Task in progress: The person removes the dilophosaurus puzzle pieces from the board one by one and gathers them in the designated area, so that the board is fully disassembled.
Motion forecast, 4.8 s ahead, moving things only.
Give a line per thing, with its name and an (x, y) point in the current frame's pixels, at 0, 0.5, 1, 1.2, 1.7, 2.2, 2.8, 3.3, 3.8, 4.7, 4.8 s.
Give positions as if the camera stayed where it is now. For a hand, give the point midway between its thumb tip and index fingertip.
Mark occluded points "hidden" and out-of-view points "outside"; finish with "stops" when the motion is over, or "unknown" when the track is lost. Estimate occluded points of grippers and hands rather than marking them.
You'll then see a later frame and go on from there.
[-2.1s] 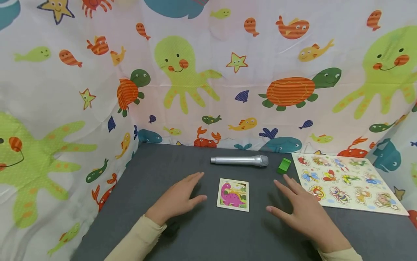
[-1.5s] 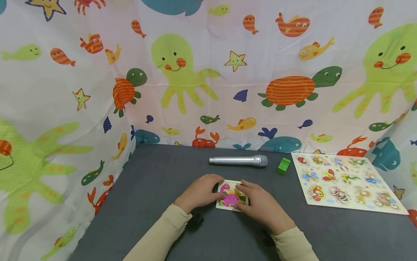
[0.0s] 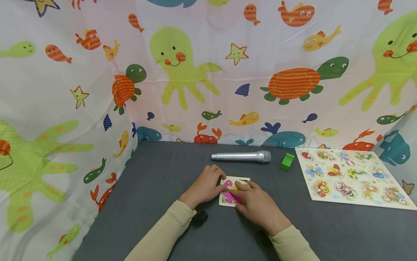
jigsaw corner piece with pink dinosaur head: (228, 183) (228, 183) (228, 183) (228, 183) (229, 183) (227, 183) (201, 181) (168, 179) (166, 179) hidden hidden
left hand: (228, 182) (228, 182) (230, 182) (230, 182) (229, 182) (230, 178) (204, 175) (171, 175) (170, 174) (187, 171) (200, 174)

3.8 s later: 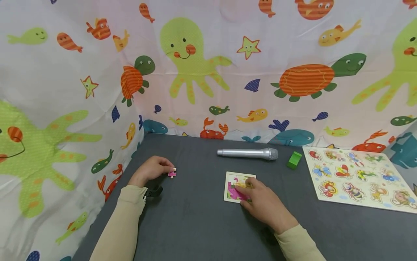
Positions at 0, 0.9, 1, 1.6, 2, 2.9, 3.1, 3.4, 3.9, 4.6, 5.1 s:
cream jigsaw edge piece with pink tab: (240, 179) (240, 179) (240, 179) (240, 179) (240, 179) (241, 179) (241, 179) (241, 178) (207, 170) (188, 171) (186, 172)
left hand: (175, 168) (193, 166) (205, 169) (238, 178) (238, 178) (239, 176) (239, 174) (239, 174) (205, 165) (185, 167) (185, 168)

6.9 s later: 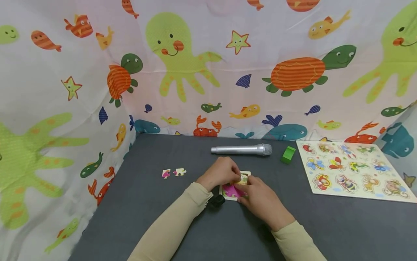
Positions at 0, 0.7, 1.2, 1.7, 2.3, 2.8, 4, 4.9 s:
jigsaw corner piece with green leaves: (244, 178) (244, 178) (244, 178) (241, 175) (198, 172) (193, 171) hidden (193, 171)
left hand: (241, 178) (242, 179) (241, 179) (239, 175) (198, 173) (193, 172) (219, 176) (227, 184)

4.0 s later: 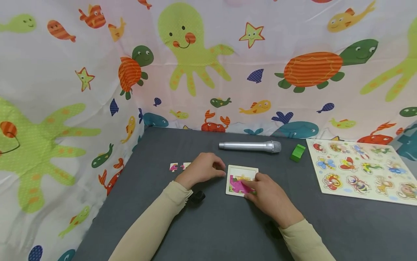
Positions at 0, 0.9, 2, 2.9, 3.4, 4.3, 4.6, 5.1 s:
jigsaw edge piece with pink dinosaur neck: (234, 180) (234, 180) (235, 180) (203, 178) (170, 181) stops
left hand: (227, 171) (234, 180) (235, 177) (203, 174) (170, 178) (180, 175) (214, 174) (244, 174)

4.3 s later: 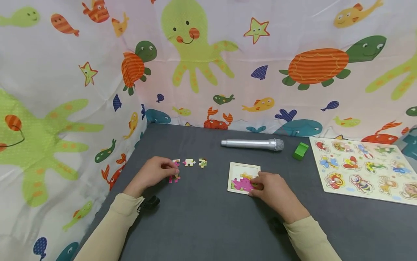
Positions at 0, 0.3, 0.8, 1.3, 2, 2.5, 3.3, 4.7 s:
pink and yellow cross-shaped jigsaw piece: (244, 178) (244, 178) (244, 178) (244, 178) (244, 178) (244, 178) (246, 177) (187, 177)
left hand: (182, 172) (216, 170) (246, 171) (247, 174) (247, 173) (247, 173) (247, 172) (189, 171)

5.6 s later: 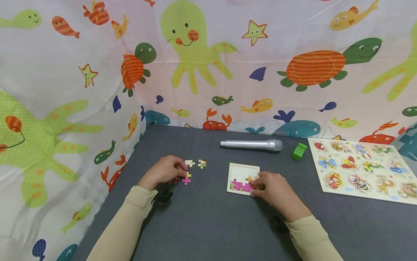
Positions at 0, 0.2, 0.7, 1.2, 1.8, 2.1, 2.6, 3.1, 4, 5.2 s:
yellow and green jigsaw edge piece: (251, 179) (251, 179) (251, 179) (251, 179) (251, 179) (253, 180) (253, 179) (240, 174) (200, 177) hidden
left hand: (189, 172) (189, 171) (227, 173) (251, 176) (252, 177) (252, 176) (253, 175) (240, 169) (201, 173) (225, 177)

